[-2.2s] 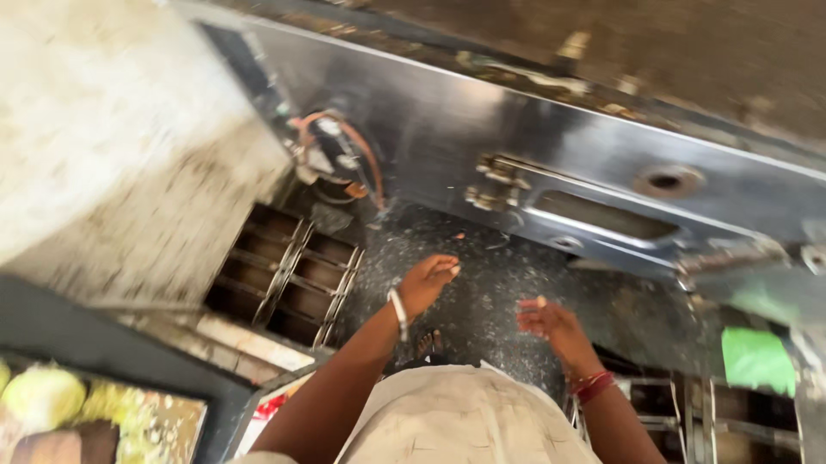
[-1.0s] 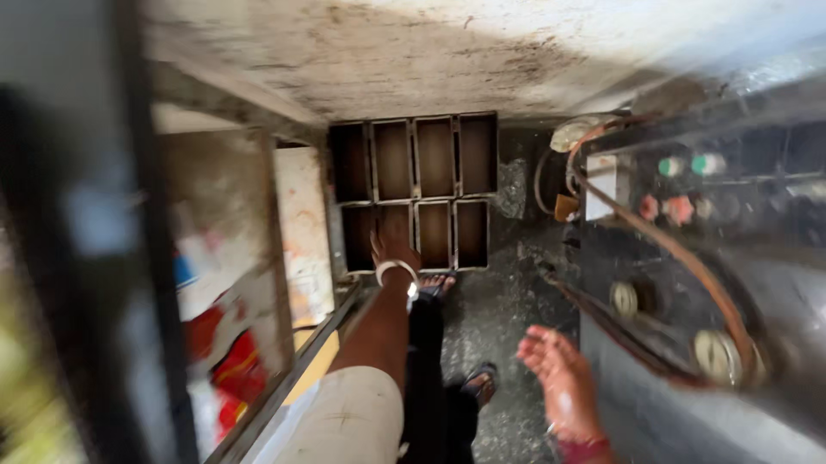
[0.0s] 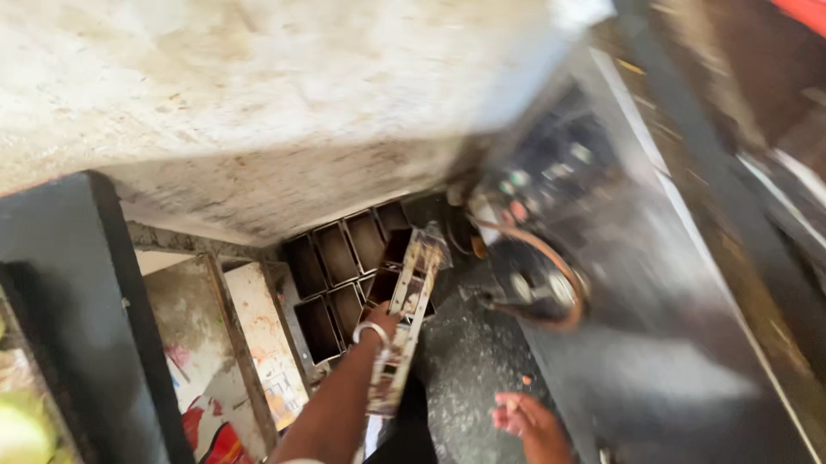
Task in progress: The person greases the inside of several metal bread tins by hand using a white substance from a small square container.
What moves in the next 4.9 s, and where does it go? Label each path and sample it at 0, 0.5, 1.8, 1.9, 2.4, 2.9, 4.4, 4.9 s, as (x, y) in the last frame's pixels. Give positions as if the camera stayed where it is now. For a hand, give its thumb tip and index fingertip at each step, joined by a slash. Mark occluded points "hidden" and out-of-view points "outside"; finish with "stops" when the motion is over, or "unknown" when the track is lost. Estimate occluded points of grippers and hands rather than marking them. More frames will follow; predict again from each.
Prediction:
four-compartment metal bread tin: (403, 316) (676, 403) hidden outside outside outside outside outside
left hand: (405, 310)/(400, 304) outside/(655, 404) unknown
right hand: (511, 404)/(499, 398) outside outside outside outside outside outside outside

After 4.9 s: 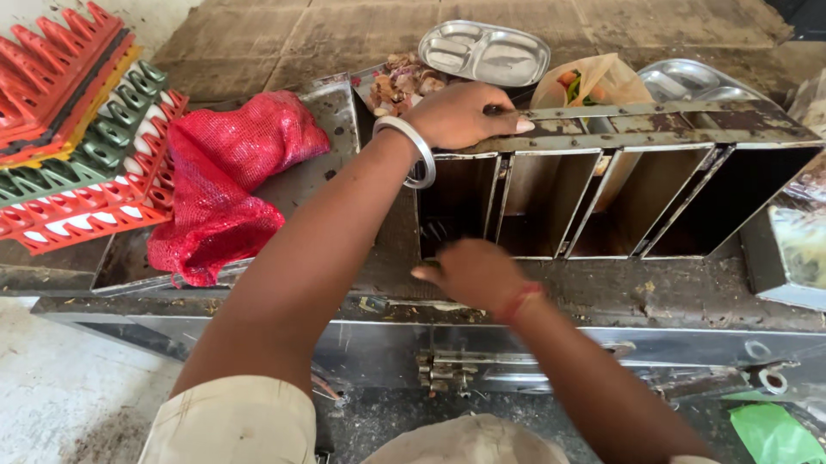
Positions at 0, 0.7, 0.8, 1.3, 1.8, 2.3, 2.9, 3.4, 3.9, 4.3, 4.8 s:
four-compartment metal bread tin: (596, 183) (596, 187) (599, 185) (600, 183) (599, 183) (586, 184) (588, 182) (584, 184) (574, 180) (563, 184) (570, 188)
left hand: (527, 129)/(510, 120) (528, 138)/(505, 125) (530, 136)/(507, 120) (528, 134)/(507, 122) (529, 131)/(505, 120) (524, 130)/(502, 122) (523, 131)/(500, 119) (518, 128)/(499, 116) (515, 128)/(498, 116) (512, 129)/(482, 122) (517, 131)/(492, 123)
right hand: (420, 277)/(454, 283) (492, 214)/(499, 179) (470, 218)/(496, 172) (479, 223)/(491, 194) (607, 254)/(607, 242) (586, 220)/(599, 181) (558, 215)/(576, 180) (626, 281)/(627, 251) outside/(735, 159) (785, 219)/(675, 184) (660, 220)/(659, 228)

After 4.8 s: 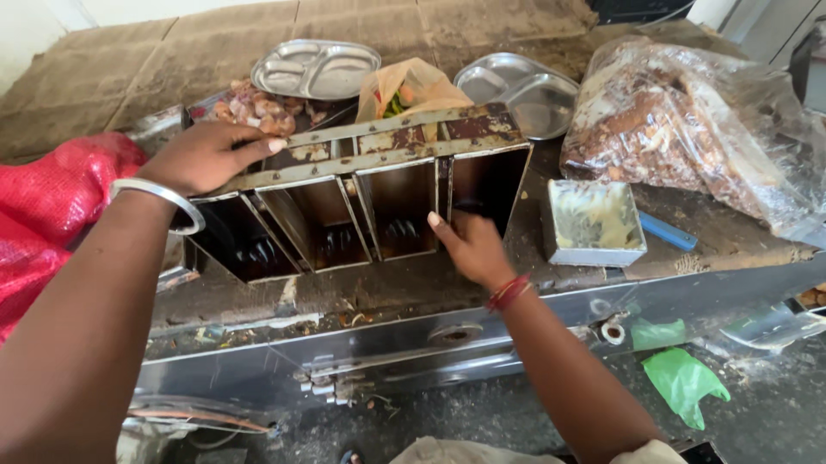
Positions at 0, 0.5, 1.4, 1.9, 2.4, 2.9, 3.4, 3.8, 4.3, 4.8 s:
four-compartment metal bread tin: (355, 191) (358, 187) (343, 186) (350, 181) (355, 179) (366, 181) (369, 178) (369, 177) stops
left hand: (273, 145)/(267, 138) (275, 140)/(276, 131) (267, 196)/(271, 122) (266, 188)/(267, 119) (267, 189)/(270, 115) (273, 189)/(282, 117) (274, 185)/(281, 123) (268, 185)/(274, 120) (257, 193)/(274, 134) (267, 182)/(272, 130)
right hand: (432, 209)/(445, 216) (416, 236)/(453, 208) (567, 285)/(587, 251) (589, 237)/(616, 231) (560, 242)/(566, 231) (464, 194)/(460, 159) (476, 152)/(465, 148) (400, 218)/(388, 175) (389, 176)/(381, 160) (327, 241)/(311, 199)

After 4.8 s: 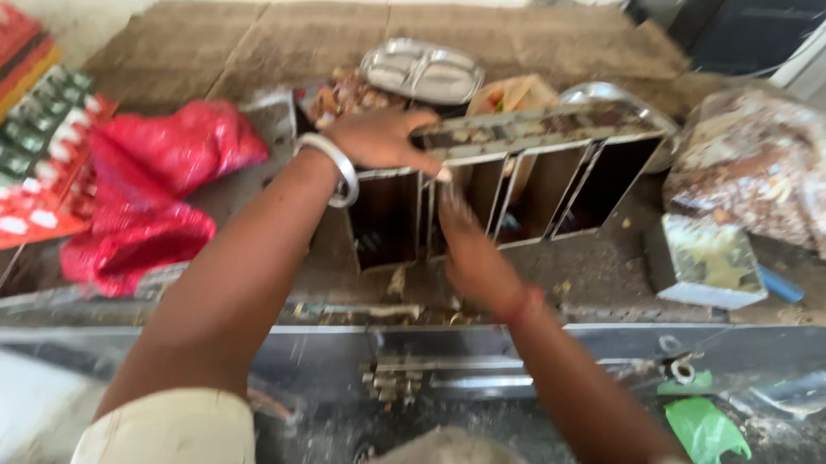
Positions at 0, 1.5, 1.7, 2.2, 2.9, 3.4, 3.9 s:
four-compartment metal bread tin: (497, 183) (512, 170) (516, 173) (483, 183) (476, 178) (484, 178) (495, 175)
left hand: (439, 179)/(433, 131) (443, 182)/(424, 115) (435, 183)/(427, 123) (423, 184)/(414, 123) (421, 178)/(419, 117) (405, 177)/(393, 115) (340, 220)/(302, 211)
right hand: (459, 244)/(449, 201) (374, 254)/(368, 232) (371, 187)/(371, 169) (584, 357)/(605, 372) (681, 245)/(735, 214) (728, 297)/(747, 277) (712, 292)/(702, 278)

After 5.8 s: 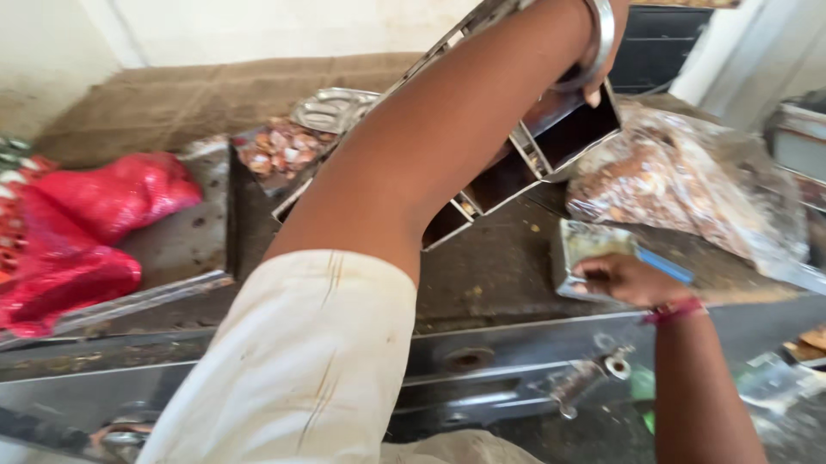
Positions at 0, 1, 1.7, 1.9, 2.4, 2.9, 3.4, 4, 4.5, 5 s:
four-compartment metal bread tin: (458, 142) (457, 181) (431, 190) (437, 188) (439, 192) (439, 191) (404, 190) (396, 193) (400, 194) (399, 202)
left hand: (600, 37)/(599, 11) (571, 159)/(608, 65) (322, 189)/(331, 141) (331, 189)/(332, 134) (327, 189)/(332, 140) (328, 188)/(336, 140) (298, 197)/(307, 147) (291, 198)/(303, 151) (290, 198)/(309, 145) (294, 202)/(309, 150)
right hand: (582, 288)/(576, 278) (665, 300)/(613, 281) (432, 281)/(396, 275) (312, 262)/(316, 232) (243, 240)/(274, 196) (298, 285)/(331, 286) (358, 229)/(349, 213) (291, 232)/(305, 194) (302, 256)/(329, 212) (397, 240)/(408, 233)

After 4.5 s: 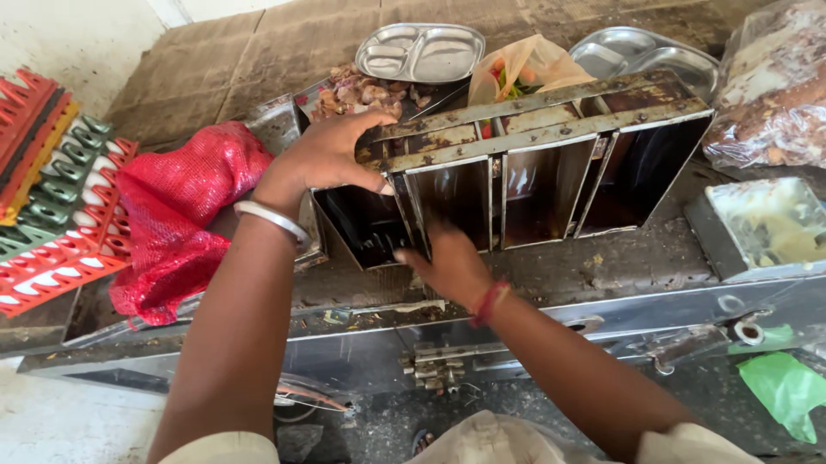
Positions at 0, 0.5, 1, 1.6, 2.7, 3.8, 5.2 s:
four-compartment metal bread tin: (501, 170) (496, 178) (492, 173) (485, 173) (475, 180) (442, 182) (425, 184)
left hand: (384, 191)/(397, 122) (386, 194)/(396, 127) (380, 191)/(393, 119) (375, 189)/(391, 121) (367, 180)/(388, 115) (346, 201)/(357, 136) (328, 198)/(351, 131)
right hand: (396, 251)/(420, 197) (511, 236)/(516, 220) (488, 218)/(495, 180) (465, 202)/(492, 180) (546, 252)/(540, 218) (735, 308)/(752, 316) outside/(825, 197)

